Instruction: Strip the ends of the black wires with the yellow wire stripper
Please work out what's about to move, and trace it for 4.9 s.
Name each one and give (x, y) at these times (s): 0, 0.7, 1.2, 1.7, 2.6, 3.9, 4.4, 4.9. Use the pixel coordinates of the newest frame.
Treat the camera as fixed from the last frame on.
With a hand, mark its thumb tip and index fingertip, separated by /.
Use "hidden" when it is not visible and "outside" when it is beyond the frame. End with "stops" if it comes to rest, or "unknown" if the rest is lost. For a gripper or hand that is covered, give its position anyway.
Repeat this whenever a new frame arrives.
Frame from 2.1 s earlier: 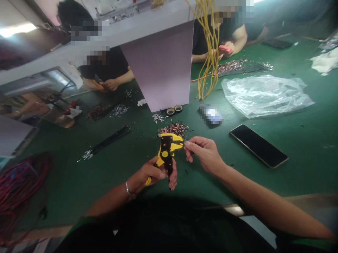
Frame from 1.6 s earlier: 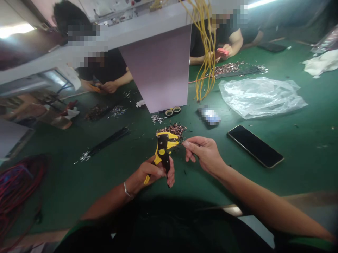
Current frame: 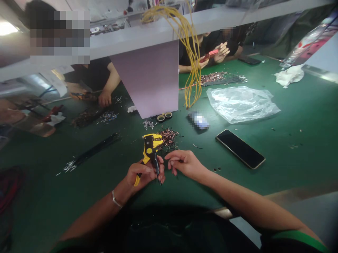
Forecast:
yellow and black wire stripper: (150, 151) (144, 151) (150, 157) (153, 161) (152, 163) (151, 161) (144, 152) (144, 151)
short black wire: (170, 161) (174, 158) (179, 148) (177, 149) (176, 148) (175, 150) (177, 150) (173, 164)
left hand: (149, 172)/(162, 162) (147, 174)/(157, 163) (151, 182)/(162, 170) (153, 188)/(164, 175) (155, 186)/(163, 176) (159, 181)/(159, 177) (153, 172)/(156, 163) (157, 165)/(156, 161)
right hand: (171, 164)/(166, 161) (170, 161)/(172, 161) (178, 148)/(181, 149) (177, 149)/(179, 150) (176, 151)/(179, 151) (174, 151)/(176, 152) (175, 151)/(178, 152) (168, 167)/(169, 169)

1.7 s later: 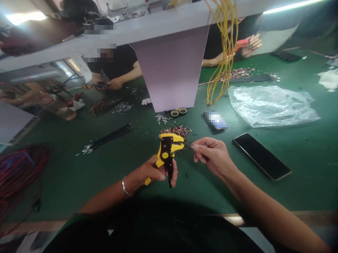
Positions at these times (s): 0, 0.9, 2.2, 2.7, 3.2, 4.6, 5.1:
yellow and black wire stripper: (165, 155) (165, 156) (163, 154) (157, 144) (158, 143) (166, 152) (168, 154)
short black wire: (192, 145) (191, 145) (190, 146) (191, 147) (186, 160) (191, 155) (189, 163)
left hand: (164, 181)/(176, 170) (167, 179)/(175, 171) (170, 175)/(170, 171) (165, 165)/(169, 157) (169, 159)/(168, 155) (171, 175)/(176, 162) (174, 175)/(177, 166)
right hand: (192, 146)/(194, 147) (191, 148)/(193, 149) (189, 148)/(190, 149) (189, 148)/(192, 149) (180, 163)/(181, 165) (191, 153)/(186, 159) (184, 159)/(183, 167)

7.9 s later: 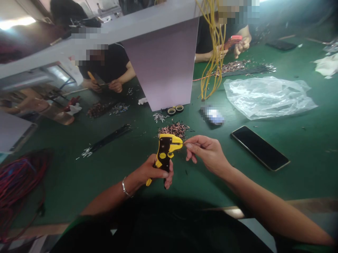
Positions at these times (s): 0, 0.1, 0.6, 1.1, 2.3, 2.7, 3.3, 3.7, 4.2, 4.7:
yellow and black wire stripper: (164, 155) (164, 155) (163, 154) (159, 149) (152, 141) (161, 145) (165, 151) (164, 151) (169, 155) (169, 156)
short black wire: (186, 143) (186, 143) (188, 143) (188, 143) (184, 150) (187, 146) (191, 142) (190, 146) (183, 157) (182, 157)
left hand: (169, 177)/(172, 172) (170, 176)/(171, 172) (169, 174)/(168, 172) (165, 171)/(170, 162) (165, 156)/(163, 150) (168, 166)/(171, 155) (169, 173)/(175, 160) (168, 174)/(175, 160) (175, 177)/(177, 169) (177, 172)/(174, 172)
right hand: (186, 145)/(186, 147) (185, 145)/(185, 146) (185, 145)/(187, 147) (188, 143)/(189, 145) (182, 152)/(183, 156) (184, 147)/(184, 150) (193, 143)/(192, 149) (191, 147)/(188, 152) (182, 155)/(181, 163) (181, 156)/(179, 165)

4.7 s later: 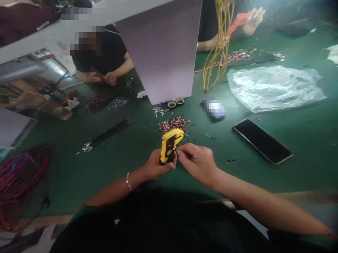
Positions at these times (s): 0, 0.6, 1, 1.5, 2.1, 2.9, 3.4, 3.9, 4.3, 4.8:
yellow and black wire stripper: (169, 150) (169, 149) (162, 141) (165, 143) (165, 146) (164, 147) (165, 148) (163, 148) (162, 145) (158, 140)
short black wire: (182, 150) (183, 150) (187, 141) (189, 135) (188, 138) stops
left hand: (177, 165)/(174, 166) (176, 162)/(170, 162) (167, 162)/(172, 155) (163, 165)/(173, 158) (163, 169)/(174, 162) (163, 169)/(174, 164) (166, 170)/(174, 165) (169, 168)/(171, 165) (167, 167)/(167, 164) (164, 161)/(168, 155)
right hand: (181, 150)/(179, 159) (179, 150)/(178, 157) (182, 142)/(181, 143) (186, 137)/(187, 137) (185, 139)/(185, 141) (187, 140)/(184, 144) (188, 140)/(183, 144) (188, 139)/(184, 144) (186, 140)/(184, 144) (185, 141)/(184, 141)

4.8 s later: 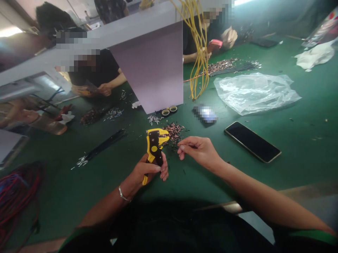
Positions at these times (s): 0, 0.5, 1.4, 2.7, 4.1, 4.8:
yellow and black wire stripper: (154, 149) (159, 152) (163, 155) (163, 156) (164, 154) (157, 149)
short black wire: (184, 145) (182, 149) (180, 153) (173, 155) (173, 154) (174, 150)
left hand: (161, 170)/(165, 163) (162, 175)/(170, 164) (169, 180)/(173, 166) (171, 176)/(171, 171) (172, 168)/(167, 166) (169, 167)/(168, 155)
right hand: (180, 147)/(179, 148) (179, 150)/(177, 153) (178, 156)/(175, 156) (172, 158)/(171, 159) (171, 157)/(171, 158) (173, 152)/(173, 152)

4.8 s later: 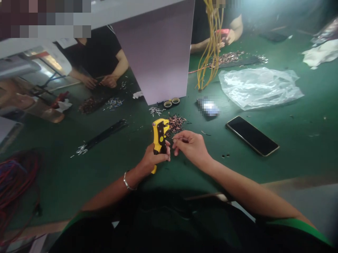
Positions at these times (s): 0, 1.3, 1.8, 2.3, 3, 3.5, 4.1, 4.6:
yellow and black wire stripper: (161, 139) (172, 142) (171, 143) (169, 146) (173, 144) (183, 133) (186, 134) (188, 132)
short black wire: (178, 140) (171, 144) (170, 144) (169, 144) (168, 146) (164, 147) (158, 138) (160, 137)
left hand: (172, 157)/(171, 146) (176, 159)/(172, 138) (171, 146)/(172, 143) (168, 144)/(167, 143) (170, 146)/(168, 144) (164, 144)/(160, 146) (159, 139)/(158, 138) (162, 139)/(159, 137)
right hand: (176, 142)/(176, 142) (170, 144)/(173, 146) (168, 147)/(171, 146) (171, 147)/(173, 140) (169, 146)/(174, 148) (181, 142)/(186, 147) (178, 150)/(175, 140) (185, 148)/(179, 136)

